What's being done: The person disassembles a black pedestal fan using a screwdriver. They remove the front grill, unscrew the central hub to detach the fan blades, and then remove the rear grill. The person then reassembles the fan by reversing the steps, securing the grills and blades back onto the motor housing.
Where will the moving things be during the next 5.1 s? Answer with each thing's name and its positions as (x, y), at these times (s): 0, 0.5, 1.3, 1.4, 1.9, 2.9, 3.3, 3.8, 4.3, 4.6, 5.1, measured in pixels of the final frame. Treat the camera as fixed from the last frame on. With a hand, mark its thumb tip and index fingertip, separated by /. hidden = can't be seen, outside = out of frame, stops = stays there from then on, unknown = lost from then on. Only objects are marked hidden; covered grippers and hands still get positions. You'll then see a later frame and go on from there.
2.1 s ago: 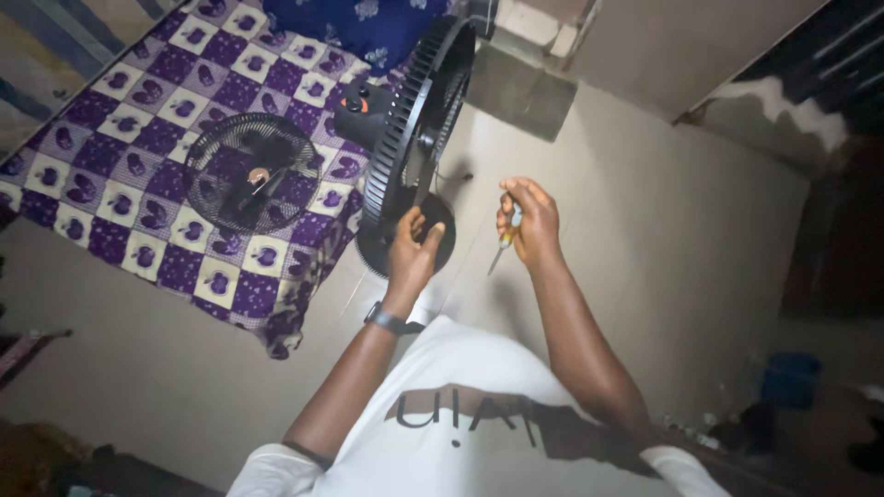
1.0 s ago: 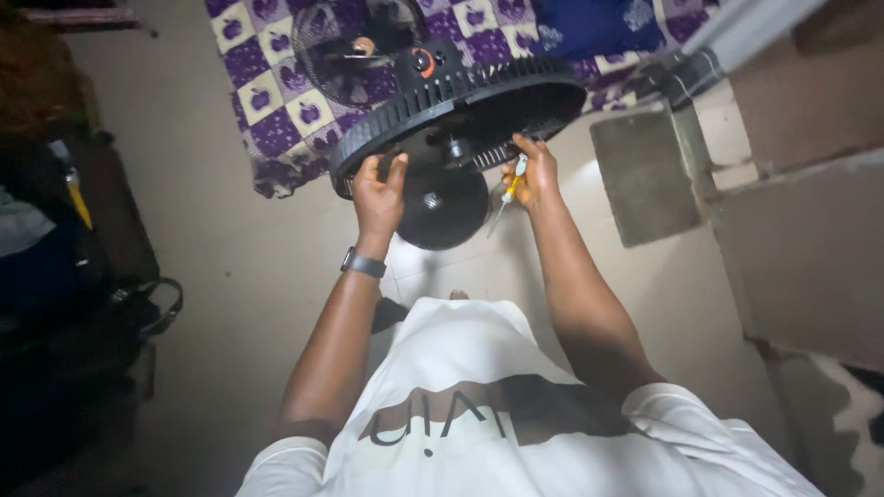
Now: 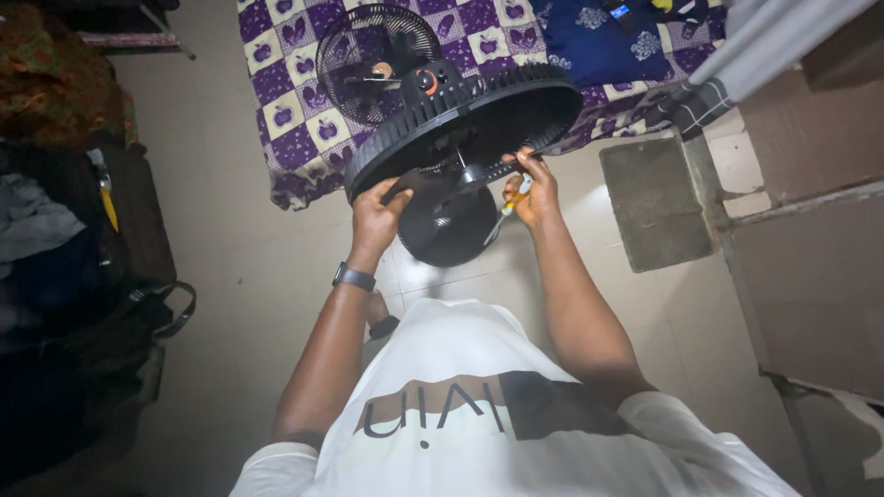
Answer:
yellow-handled screwdriver: (508, 208) (493, 205) (326, 245) (302, 245) hidden hidden hidden hidden hidden hidden (314, 131)
black three-blade fan propeller: (471, 174) (330, 206) outside outside outside outside outside outside (275, 10) (265, 2) outside
left hand: (409, 192)/(408, 182) (346, 204)/(339, 197) (94, 312)/(79, 311) (56, 326)/(35, 325) outside (84, 162)/(27, 128) (217, 128)/(202, 89) (274, 98)/(270, 64) (303, 123)/(301, 95) (294, 131)/(294, 106) (260, 127)/(262, 99)
right hand: (524, 157)/(527, 153) (495, 151)/(497, 163) (326, 187)/(326, 194) (291, 199)/(291, 202) (180, 213)/(193, 211) (272, 156)/(278, 166) (357, 136)/(362, 151) (341, 111)/(349, 116) (334, 133)/(343, 136) (338, 131)/(345, 130) (333, 110)/(340, 94)

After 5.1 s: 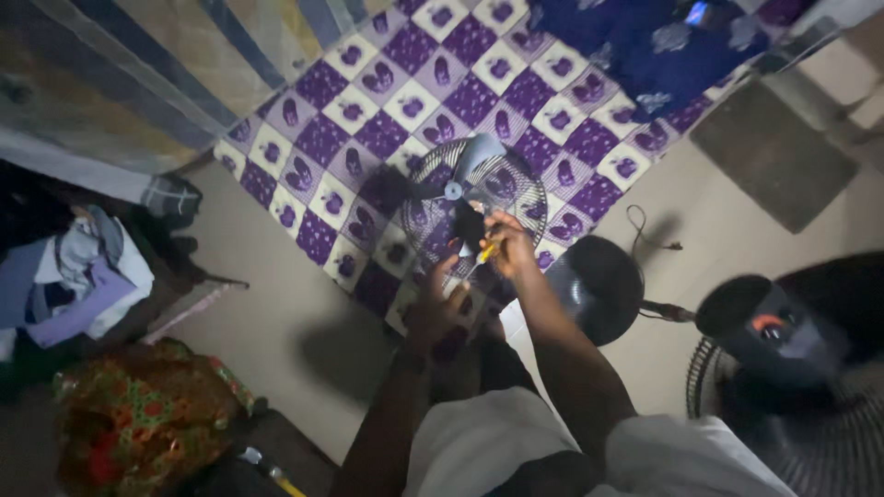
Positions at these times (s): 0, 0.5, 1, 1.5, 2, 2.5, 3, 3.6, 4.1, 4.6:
yellow-handled screwdriver: (483, 255) (540, 219) (613, 280) (779, 291) (851, 338) (807, 327) (753, 329) (621, 334) (591, 313) (599, 301)
black pedestal fan with rear grill: (794, 352) (794, 352) (794, 352) (794, 352) (794, 352) (794, 352) (794, 352) (794, 352) (521, 229) (514, 216)
left hand: (466, 283)/(455, 255) (479, 253)/(464, 222) (568, 268)/(574, 259) (722, 296)/(723, 287) (824, 311)/(818, 302) (789, 305)/(786, 279) (723, 331)/(711, 302) (565, 381)/(547, 364) (523, 346)/(474, 309) (508, 307)/(472, 273)
right hand: (497, 229)/(495, 210) (599, 188)/(595, 181) (683, 251)/(675, 248) (881, 291)/(839, 285) outside/(872, 347) (840, 349)/(807, 348) (772, 336)/(748, 338) (637, 346)/(615, 348) (601, 330)/(591, 324) (613, 306)/(604, 310)

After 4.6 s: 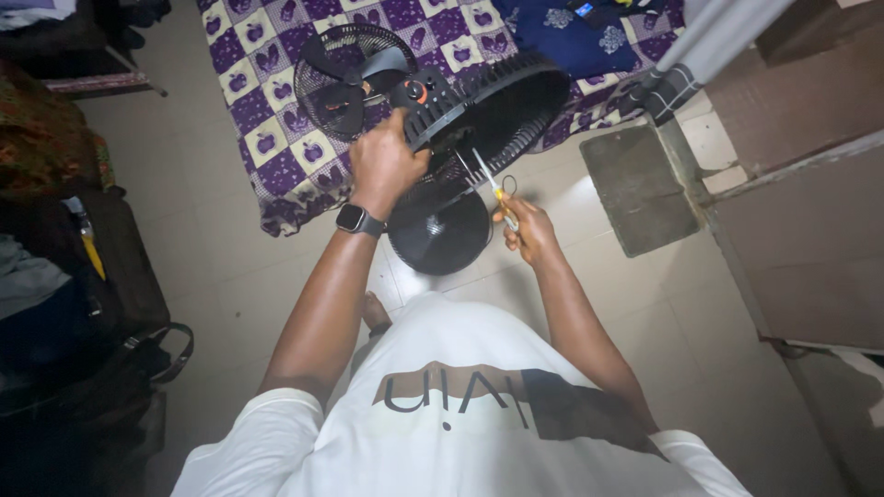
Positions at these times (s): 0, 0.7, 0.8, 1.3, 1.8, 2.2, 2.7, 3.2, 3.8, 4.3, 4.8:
yellow-handled screwdriver: (497, 192) (500, 178) stops
right hand: (506, 196)/(499, 202) (508, 181)/(502, 180) (508, 180)/(502, 179) (508, 178)/(501, 176) (510, 179)/(503, 177) (513, 179)/(506, 182) (515, 182)/(507, 184) (513, 180)/(505, 181) stops

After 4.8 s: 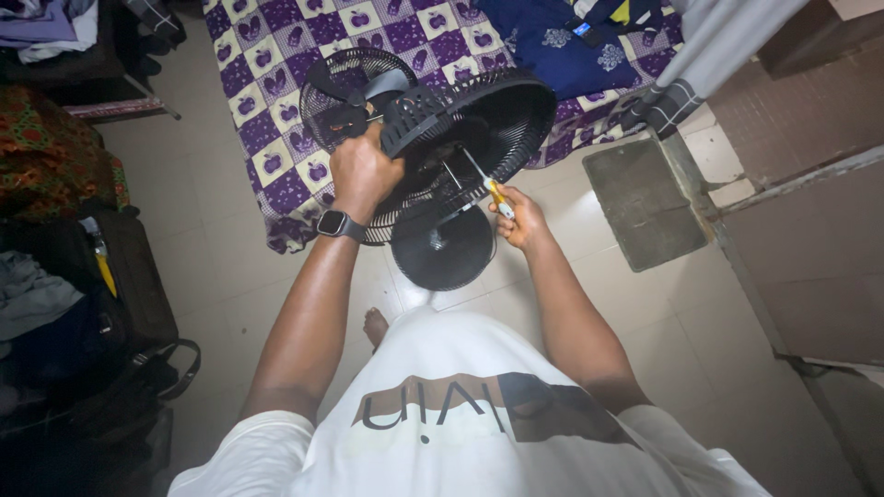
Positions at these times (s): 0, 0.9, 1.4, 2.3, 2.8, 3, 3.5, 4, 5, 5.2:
yellow-handled screwdriver: (489, 184) (487, 183) (486, 186) (487, 188) (485, 185) (484, 185) (482, 180) (482, 180) (468, 177) (462, 175)
black pedestal fan with rear grill: (443, 146) (440, 150) (442, 152) (440, 152) (441, 152) (440, 152) (399, 166) stops
left hand: (396, 157)/(381, 125) (391, 164)/(384, 136) (389, 165)/(384, 135) (391, 166)/(385, 139) (393, 169)/(383, 140) (397, 172)/(380, 130) (457, 210)/(458, 198) (455, 166)/(457, 161) (431, 164)/(435, 157) (428, 163)/(429, 158)
right hand: (502, 185)/(495, 188) (488, 191)/(492, 179) (494, 196)/(484, 193) (496, 192)/(486, 186) (493, 188)/(484, 184) (486, 194)/(487, 177) (493, 183)/(486, 178) (491, 179)/(482, 182) (477, 171)/(469, 182) (469, 178)/(466, 175)

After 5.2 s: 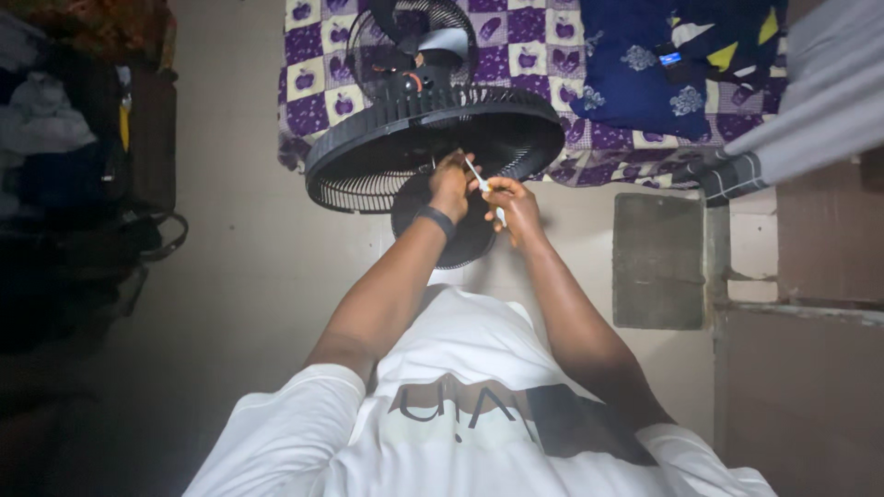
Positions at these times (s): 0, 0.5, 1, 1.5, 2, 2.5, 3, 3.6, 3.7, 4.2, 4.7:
yellow-handled screwdriver: (483, 186) (475, 192) (470, 197) (475, 209) (473, 200) (470, 203) (471, 205) (470, 204) (471, 205) (471, 211) (472, 214)
left hand: (459, 155)/(463, 149) (448, 153)/(445, 151) (442, 152)/(447, 153) (446, 157)/(457, 156) (447, 159)/(454, 159) (447, 165)/(454, 164) stops
right hand: (488, 193)/(487, 187) (477, 199)/(477, 191) (475, 204)/(474, 197) (482, 205)/(474, 202) (479, 204)/(478, 199) (479, 208)/(475, 216) (480, 208)/(474, 205) (478, 209)/(474, 205) (476, 212)/(476, 204) (474, 219)/(476, 206) (480, 215)/(473, 216)

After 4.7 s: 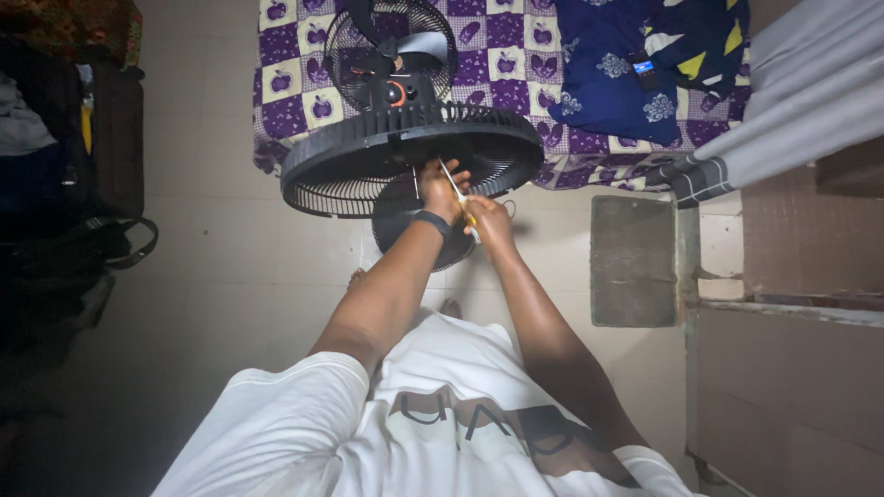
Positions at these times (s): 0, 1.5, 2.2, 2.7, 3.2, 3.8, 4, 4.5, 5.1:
yellow-handled screwdriver: (463, 204) (485, 200) (439, 211) (429, 208) (425, 191) (425, 191) (426, 189) (422, 186) (413, 181)
left hand: (435, 154)/(443, 156) (458, 158)/(460, 158) (420, 169)/(421, 153) (398, 145)/(414, 157) (394, 129)/(413, 144) (400, 131)/(413, 144) (407, 125)/(422, 141) (418, 134)/(425, 143) (415, 130)/(416, 143)
right hand: (471, 206)/(464, 207) (490, 207)/(486, 205) (441, 219)/(443, 210) (433, 216)/(435, 206) (424, 205)/(428, 195) (422, 197)/(433, 187) (433, 197)/(429, 195) (428, 194)/(429, 188) (418, 191)/(419, 182)

